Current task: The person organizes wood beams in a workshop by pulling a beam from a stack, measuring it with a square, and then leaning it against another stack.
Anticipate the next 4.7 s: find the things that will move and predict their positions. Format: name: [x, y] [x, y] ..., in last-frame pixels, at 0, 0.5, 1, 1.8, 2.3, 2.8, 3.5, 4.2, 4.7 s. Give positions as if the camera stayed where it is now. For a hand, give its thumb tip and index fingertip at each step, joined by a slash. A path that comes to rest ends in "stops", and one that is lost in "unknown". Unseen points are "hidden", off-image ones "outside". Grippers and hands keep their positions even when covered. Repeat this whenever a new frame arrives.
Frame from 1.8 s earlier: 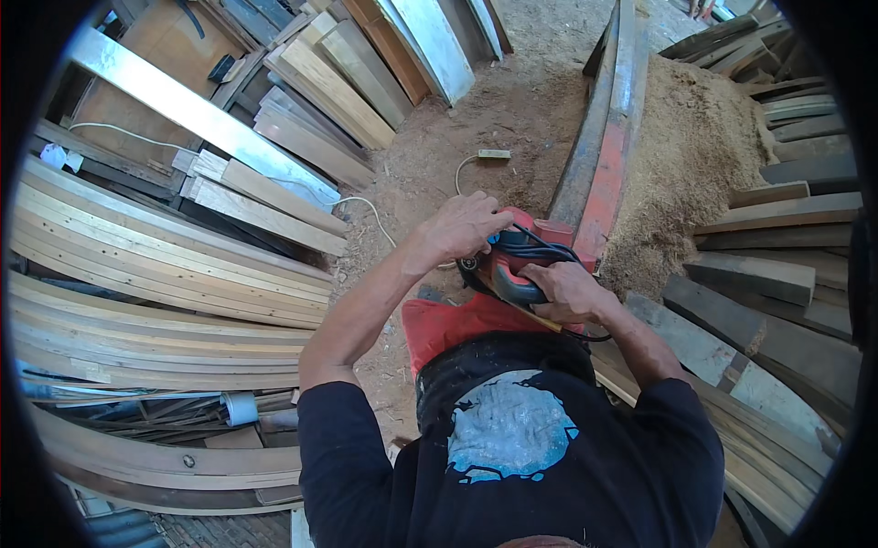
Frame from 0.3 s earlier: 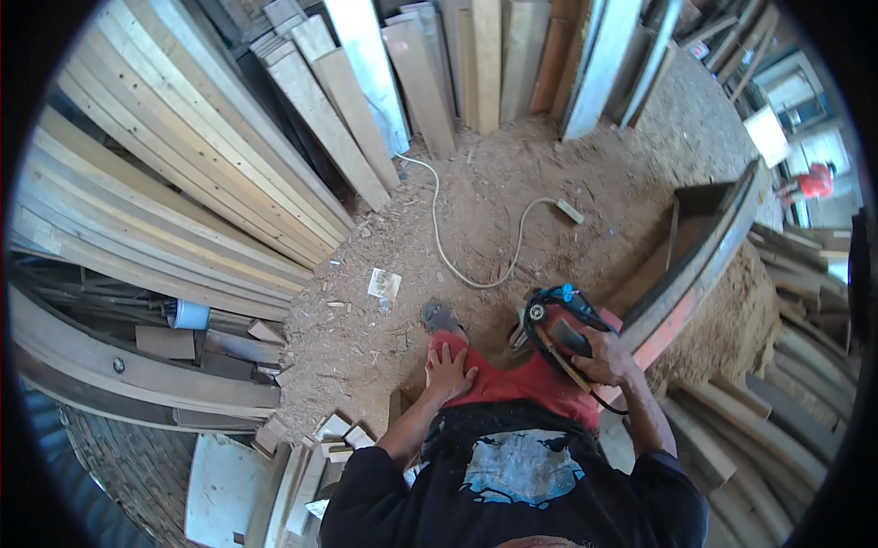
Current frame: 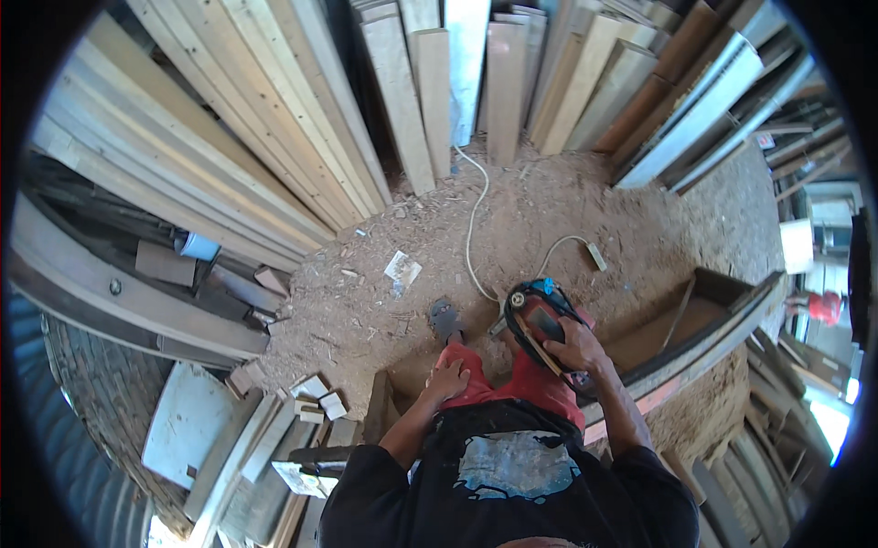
red and blue electric planer: [543, 318] [500, 210] [442, 210] [405, 216] [406, 205] stops
left hand: [470, 372]/[460, 358] [462, 353]/[448, 360] [512, 334]/[480, 342] [497, 343]/[469, 351] [496, 342]/[468, 348] [514, 434]/[516, 462] [529, 436]/[536, 457] [467, 458]/[473, 471] [409, 450]/[411, 466]
right hand: [550, 346]/[560, 330] [512, 232]/[510, 217] [450, 219]/[452, 210] [430, 213]/[421, 202] [440, 210]/[432, 206] [464, 235]/[464, 236] [412, 339]/[410, 338] [499, 221]/[496, 215] [449, 303]/[455, 301]

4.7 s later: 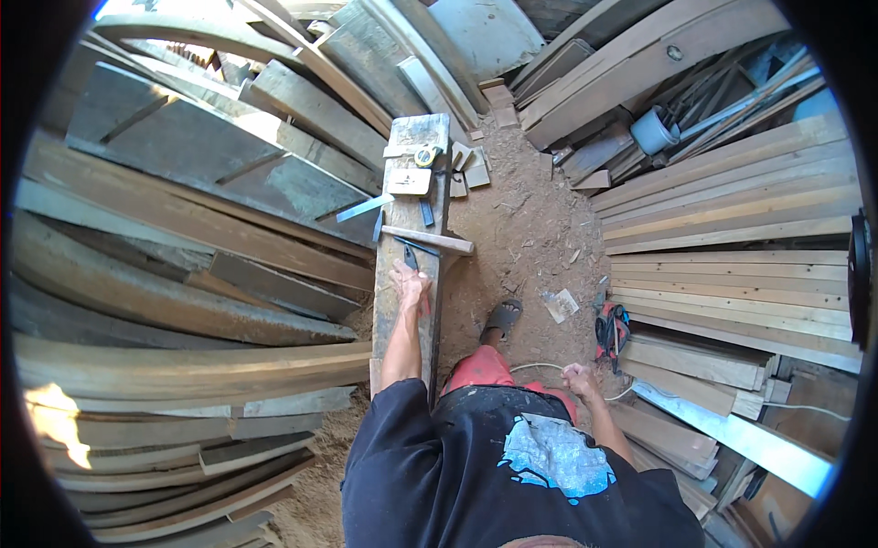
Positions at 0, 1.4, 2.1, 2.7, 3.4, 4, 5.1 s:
metal try square with black handle: [366, 207] [451, 217] hidden hidden hidden [566, 448] [503, 477]
left hand: [421, 273]/[397, 265] [461, 276]/[457, 266] [526, 309]/[527, 309] [562, 350]/[565, 347] [527, 383]/[529, 376] [600, 357]/[599, 350] [517, 428]/[520, 427]
right hand: [565, 369]/[562, 372] [563, 352]/[560, 351] [565, 417]/[564, 421] [538, 410]/[536, 410] [485, 442]/[480, 439] [516, 418]/[524, 423] [441, 372]/[439, 361]

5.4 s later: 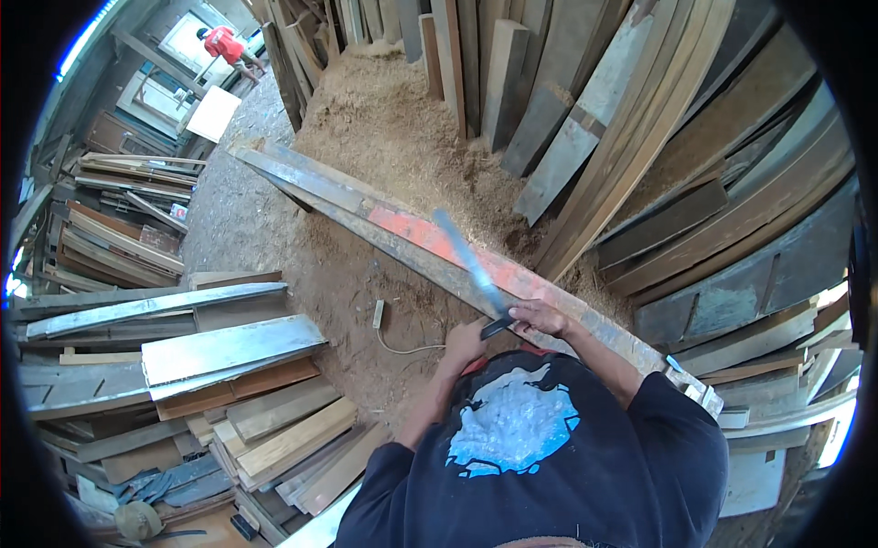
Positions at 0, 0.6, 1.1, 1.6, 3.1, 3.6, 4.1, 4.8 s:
metal try square with black handle: [473, 270] [625, 299] [617, 316] [621, 307] [670, 255] stops
pair of long wooden beams: [648, 137] [648, 137] [648, 137] [648, 137] [648, 137] [648, 137] [676, 97] [689, 104]
left hand: [481, 339]/[484, 324] [487, 277]/[480, 247] [465, 260]/[461, 248] [471, 257]/[463, 254] [469, 262]/[462, 259] [474, 265]/[462, 259] [472, 266]/[462, 261] [526, 211]/[521, 198]
right hand: [513, 313]/[510, 321] [609, 321]/[600, 330] [588, 359]/[603, 360] [591, 339]/[606, 342] [677, 68]/[715, 82] [679, 67]/[708, 86] [677, 58]/[726, 67] [686, 70]/[723, 86]

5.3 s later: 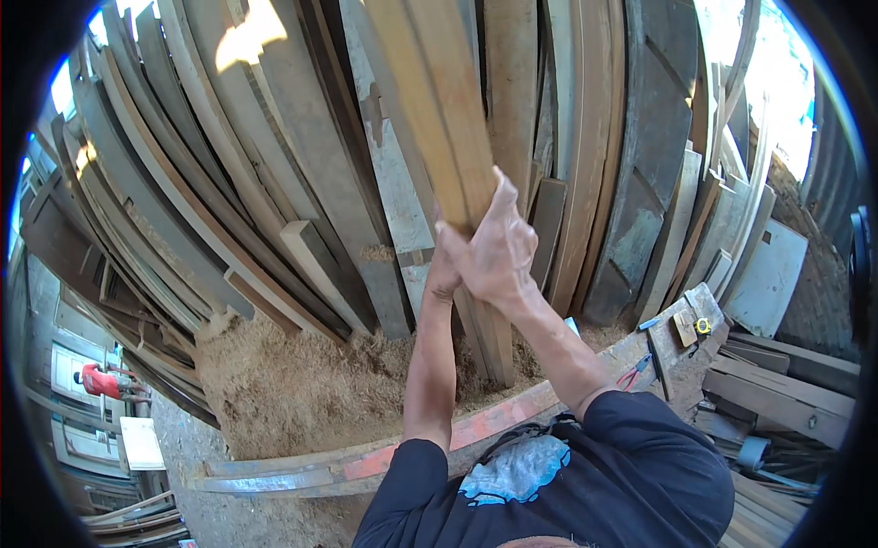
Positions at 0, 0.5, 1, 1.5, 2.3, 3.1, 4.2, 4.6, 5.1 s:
pair of long wooden beams: [460, 171] [378, 237] [341, 283] [293, 406] [296, 447] [294, 442] [304, 365] [301, 375] [303, 367]
left hand: [483, 243]/[458, 200] [418, 323]/[401, 285] [428, 328]/[363, 314] [365, 449]/[320, 415] [302, 496]/[267, 445] [320, 495]/[284, 440] [286, 343]/[316, 316] [280, 361]/[294, 324] [281, 367]/[299, 321]
right hand: [452, 222]/[505, 173] [436, 225]/[420, 186] [419, 297]/[394, 240] [437, 401]/[400, 356] [490, 355]/[487, 351] [469, 417]/[449, 379] [426, 407]/[426, 351] [428, 407]/[423, 355] [437, 404]/[430, 354]

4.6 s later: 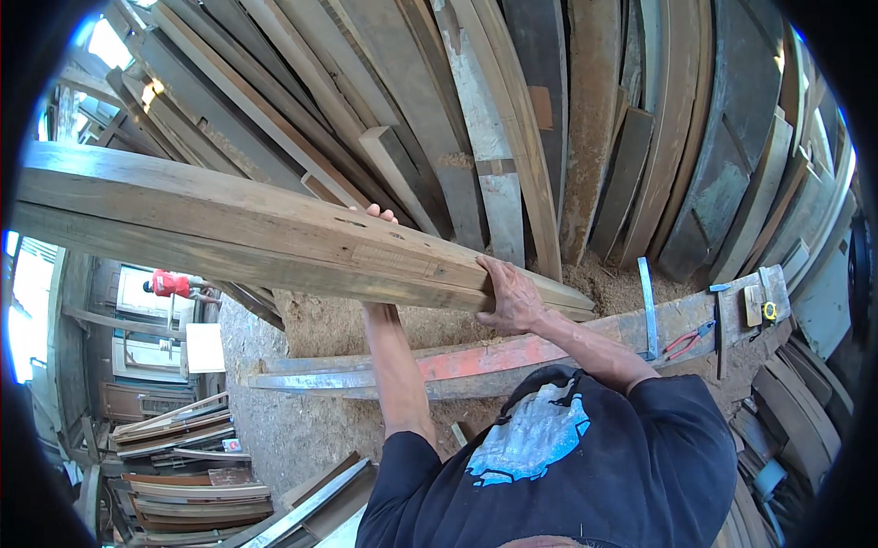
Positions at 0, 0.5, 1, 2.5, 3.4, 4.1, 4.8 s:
metal try square with black handle: [649, 310] [649, 310] [647, 295] [529, 212] [470, 200] [459, 206] [437, 217]
pair of long wooden beams: [357, 258] [360, 249] [372, 256] [361, 217] [358, 227] [354, 237] [344, 252]
left hand: [338, 242]/[357, 208] [337, 247]/[362, 206] [327, 245]/[359, 208] [332, 244]/[335, 206] [324, 250]/[329, 213] [311, 251]/[323, 209] [302, 261]/[313, 225]
right hand: [482, 312]/[485, 256] [491, 309]/[493, 257] [630, 301]/[641, 296] [544, 233]/[545, 244] [480, 220]/[484, 230] [465, 227]/[472, 230] [446, 237]/[448, 239]

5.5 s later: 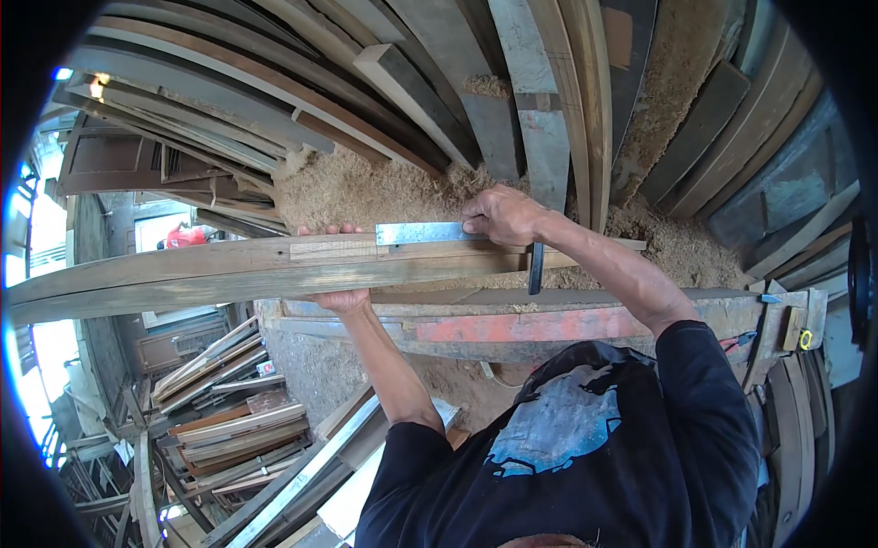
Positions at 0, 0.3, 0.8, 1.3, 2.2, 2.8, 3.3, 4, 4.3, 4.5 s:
metal try square with black handle: [442, 232] [447, 231] [444, 232] [440, 231] [430, 236] [658, 222] [726, 292] [725, 300] [725, 311] [725, 311]
pair of long wooden beams: [336, 266] [338, 262] [335, 266] [333, 269] [332, 272] [341, 277] [378, 318] [429, 354] [390, 311] [378, 298]
left hand: [308, 289]/[304, 230] [302, 289]/[303, 231] [301, 290]/[303, 235] [303, 288]/[304, 236] [299, 297]/[306, 244] [304, 310]/[306, 253] [347, 357]/[333, 285] [400, 409]/[372, 321] unknown
right hand: [469, 225]/[477, 225] [470, 226]/[480, 227] [460, 228]/[469, 225] [464, 230]/[477, 228] [450, 237]/[454, 236] [658, 231]/[662, 237] [709, 305]/[720, 301] [706, 308]/[724, 292] [633, 311]/[651, 253] [608, 319]/[618, 261]

